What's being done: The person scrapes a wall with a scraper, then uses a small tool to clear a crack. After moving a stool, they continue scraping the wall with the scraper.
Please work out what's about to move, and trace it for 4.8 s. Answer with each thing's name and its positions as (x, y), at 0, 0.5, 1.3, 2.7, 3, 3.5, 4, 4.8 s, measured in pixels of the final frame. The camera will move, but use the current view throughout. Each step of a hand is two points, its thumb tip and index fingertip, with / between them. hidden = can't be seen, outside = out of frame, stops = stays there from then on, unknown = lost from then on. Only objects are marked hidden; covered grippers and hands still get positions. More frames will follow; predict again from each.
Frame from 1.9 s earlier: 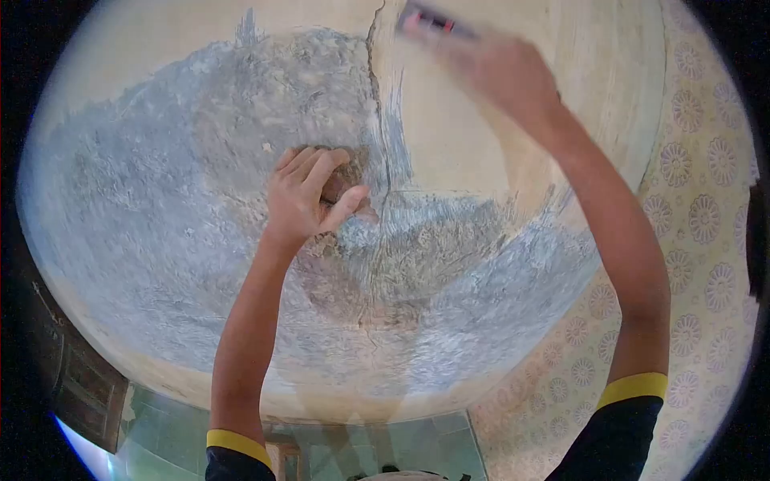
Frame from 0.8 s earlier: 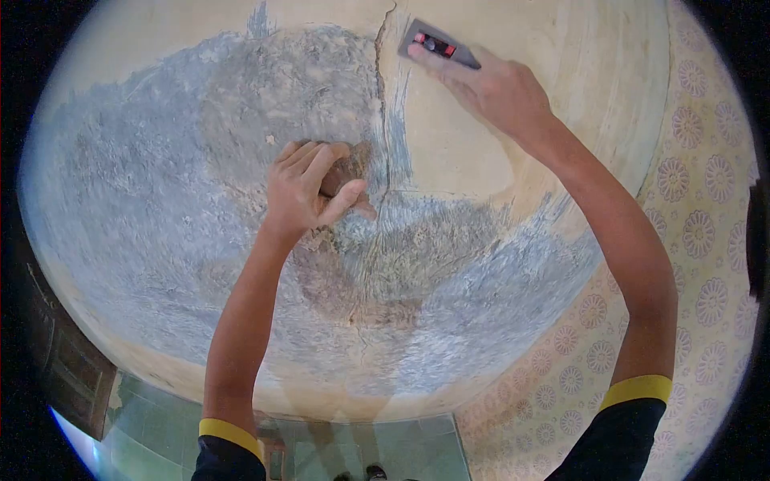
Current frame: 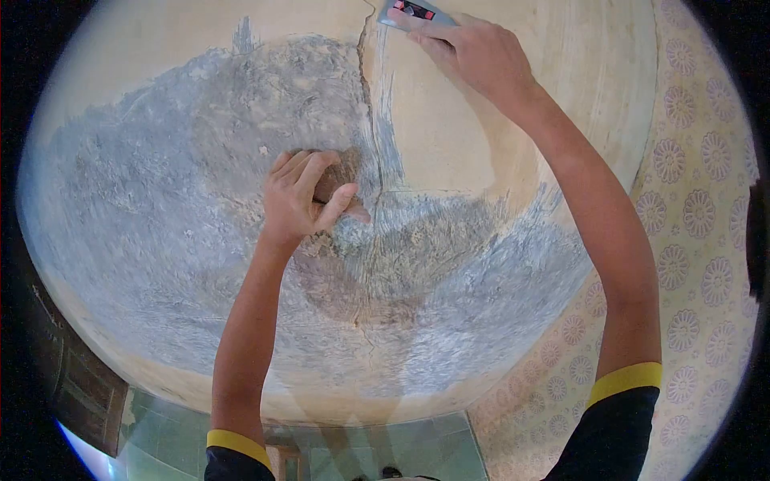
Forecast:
metal scraper with green and black handle: (448, 26) (443, 85) (451, 40) (441, 125) (463, 55) (427, 351) (398, 427) (343, 447)
folded piece of brown sandpaper: (338, 183) (335, 183) (336, 187) (335, 188) (334, 189) (334, 192) (377, 421) (310, 429)
left hand: (359, 186)/(334, 163) (355, 180)/(336, 158) (357, 184)/(334, 161) (359, 187)/(333, 169) (355, 186)/(330, 168) (349, 181)/(330, 170) (388, 416)/(376, 412) (328, 427)/(326, 426)
right hand: (422, 43)/(394, 22) (439, 94)/(393, 88) (426, 63)/(399, 40) (434, 138)/(390, 134) (450, 83)/(432, 62) (413, 355)/(426, 321) (389, 434)/(396, 413) (369, 464)/(364, 455)

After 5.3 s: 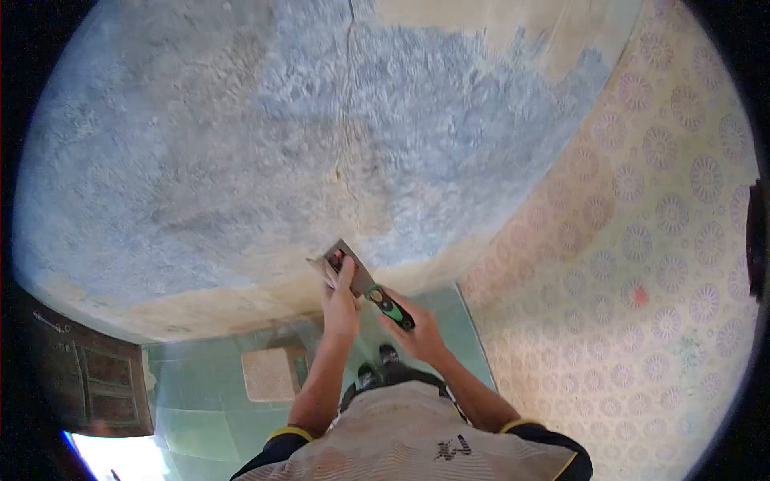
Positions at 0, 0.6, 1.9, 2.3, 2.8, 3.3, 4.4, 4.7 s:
metal scraper with green and black handle: (367, 286) (414, 206) (419, 64) (407, 54) (401, 47) (410, 55) (396, 18) (397, 26)
folded piece of brown sandpaper: (325, 269) (354, 205) (409, 82) (400, 66) (391, 57) (398, 64) (382, 22) (383, 32)
left hand: (345, 259)/(343, 259) (362, 191)/(361, 173) (411, 74)/(411, 22) (404, 65)/(404, 15) (402, 53)/(398, 5) (405, 48)/(400, 6) (391, 14)/outside (390, 19)/outside
right hand: (380, 320)/(383, 289) (420, 246)/(429, 212) (418, 98)/(437, 52) (408, 93)/(428, 47) (402, 83)/(423, 38) (406, 81)/(425, 37) (396, 51)/(416, 7) (397, 59)/(418, 14)

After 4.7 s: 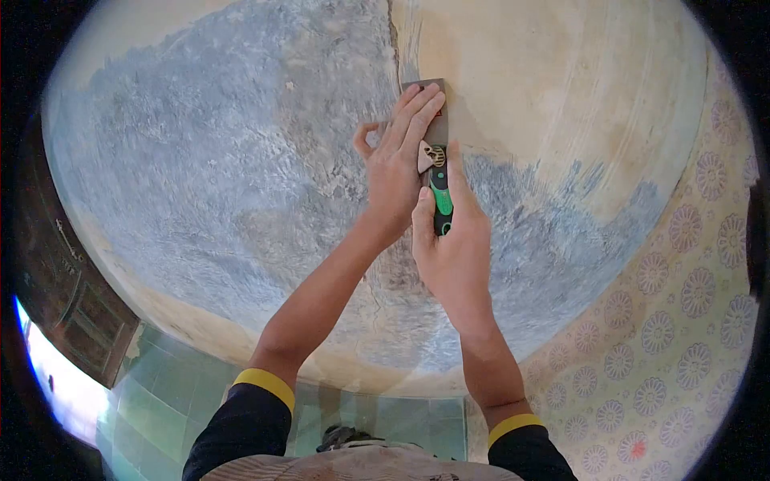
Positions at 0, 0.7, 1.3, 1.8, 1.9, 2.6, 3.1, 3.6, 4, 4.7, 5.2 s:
metal scraper with green and black handle: (437, 155) (432, 140) (419, 110) (423, 113) (430, 110) (429, 109) (430, 104) (437, 73) (430, 71) (433, 231) (406, 426)
folded piece of brown sandpaper: (425, 158) (417, 139) (410, 102) (410, 102) (415, 96) (421, 94) (422, 85) (425, 56) (421, 53) (428, 216) (368, 423)
left hand: (436, 143)/(441, 98) (429, 120)/(439, 80) (429, 99)/(438, 57) (426, 97)/(435, 57) (431, 93)/(437, 52) (432, 85)/(438, 46) (434, 80)/(442, 44) (432, 59)/(442, 31) (428, 47)/(440, 18) (431, 212)/(445, 171) (376, 430)/(379, 415)
right hand: (425, 196)/(459, 146) (418, 177)/(455, 125) (401, 157)/(445, 108) (402, 143)/(444, 98) (407, 140)/(447, 96) (408, 131)/(446, 92) (407, 128)/(447, 88) (414, 109)/(451, 71) (409, 86)/(446, 51) (417, 258)/(450, 219) (383, 440)/(382, 451)

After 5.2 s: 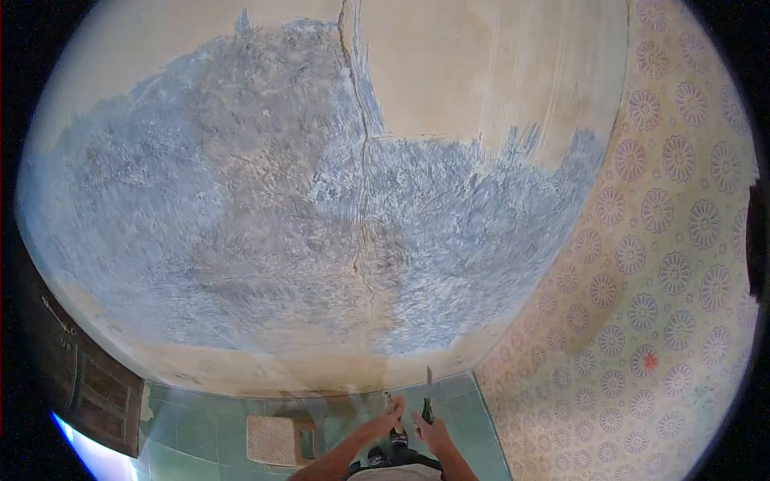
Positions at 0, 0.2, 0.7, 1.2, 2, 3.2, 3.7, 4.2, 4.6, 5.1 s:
metal scraper with green and black handle: (428, 397) (406, 406) (424, 383) (432, 351) (444, 348) (441, 352) (463, 340) (474, 331) (473, 343) (454, 357)
folded piece of brown sandpaper: (392, 406) (381, 416) (392, 411) (379, 272) (339, 22) (210, 34) (220, 163) (271, 152) (405, 246) (393, 348)
left hand: (403, 410)/(400, 397) (394, 412)/(398, 414) (403, 411)/(397, 394) (385, 285)/(394, 273) (353, 48)/(362, 27) (230, 34)/(228, 31) (238, 178)/(235, 170) (294, 153)/(281, 139) (401, 255)/(412, 237) (404, 352)/(403, 348)
right hand: (412, 415)/(414, 427) (396, 430)/(403, 438) (409, 408)/(409, 414) (426, 382)/(432, 389) (436, 371)/(447, 383) (436, 366)/(450, 377) (462, 359)/(473, 368) (474, 346)/(485, 357) (478, 356)/(490, 366) (459, 370)/(468, 376)

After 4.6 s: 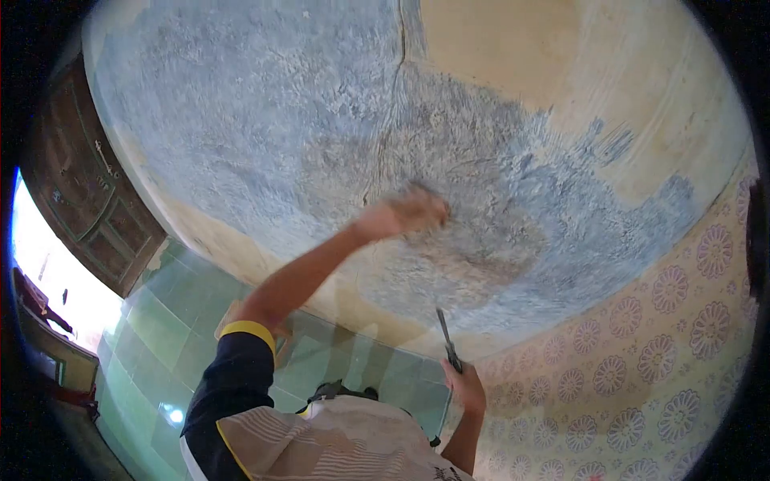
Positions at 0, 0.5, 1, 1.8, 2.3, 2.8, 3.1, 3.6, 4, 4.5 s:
metal scraper with green and black handle: (449, 344) (427, 346) (344, 361) (191, 406) (187, 350) (186, 271) (175, 267) (145, 278) (140, 270) (145, 255)
folded piece of brown sandpaper: (425, 202) (379, 302) (267, 402) (175, 411) (173, 376) (159, 321) (141, 306) (111, 292) (118, 298) (118, 277)
left hand: (417, 210)/(437, 196) (386, 312)/(388, 308) (261, 395)/(266, 399) (169, 397)/(175, 402) (167, 361)/(177, 369) (157, 307)/(165, 315) (139, 293)/(147, 299) (109, 280)/(114, 287) (115, 286)/(121, 294) (117, 267)/(122, 275)
right hand: (445, 360)/(451, 377) (423, 361)/(429, 373) (346, 370)/(358, 381) (194, 413)/(207, 421) (183, 355)/(196, 358) (185, 280)/(193, 286) (173, 276)/(179, 283) (143, 285)/(146, 291) (138, 277)/(142, 283) (143, 259)/(147, 266)

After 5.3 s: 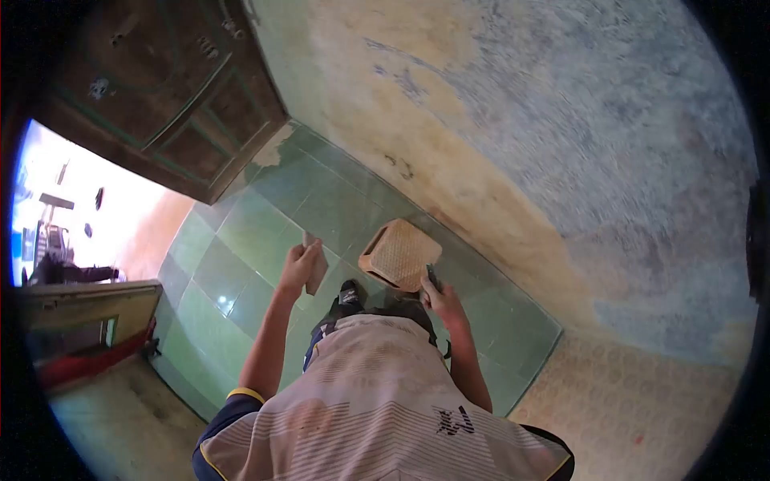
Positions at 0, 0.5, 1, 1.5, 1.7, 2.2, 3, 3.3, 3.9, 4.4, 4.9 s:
metal scraper with green and black handle: (431, 273) (422, 255) (411, 267) (393, 275) (397, 268) (452, 226) (420, 217) (404, 240) (379, 213) (498, 156) (708, 77)
folded piece of brown sandpaper: (315, 265) (337, 265) (317, 261) (304, 267) (310, 265) (361, 241) (244, 213) (264, 229) (300, 208) (375, 82) hidden
left hand: (320, 241)/(322, 256) (346, 240)/(344, 252) (325, 238)/(323, 251) (310, 243)/(309, 257) (316, 242)/(315, 254) (366, 221)/(365, 236) (248, 190)/(247, 207) (274, 212)/(272, 220) (310, 205)/(309, 205) (391, 79)/(393, 77) unknown
right hand: (425, 276)/(428, 293) (415, 264)/(414, 268) (403, 273)/(400, 288) (384, 281)/(386, 300) (392, 275)/(393, 293) (448, 230)/(446, 246) (411, 224)/(399, 229) (395, 247)/(384, 251) (368, 229)/(369, 233) (492, 164)/(488, 164) (694, 49)/(688, 55)

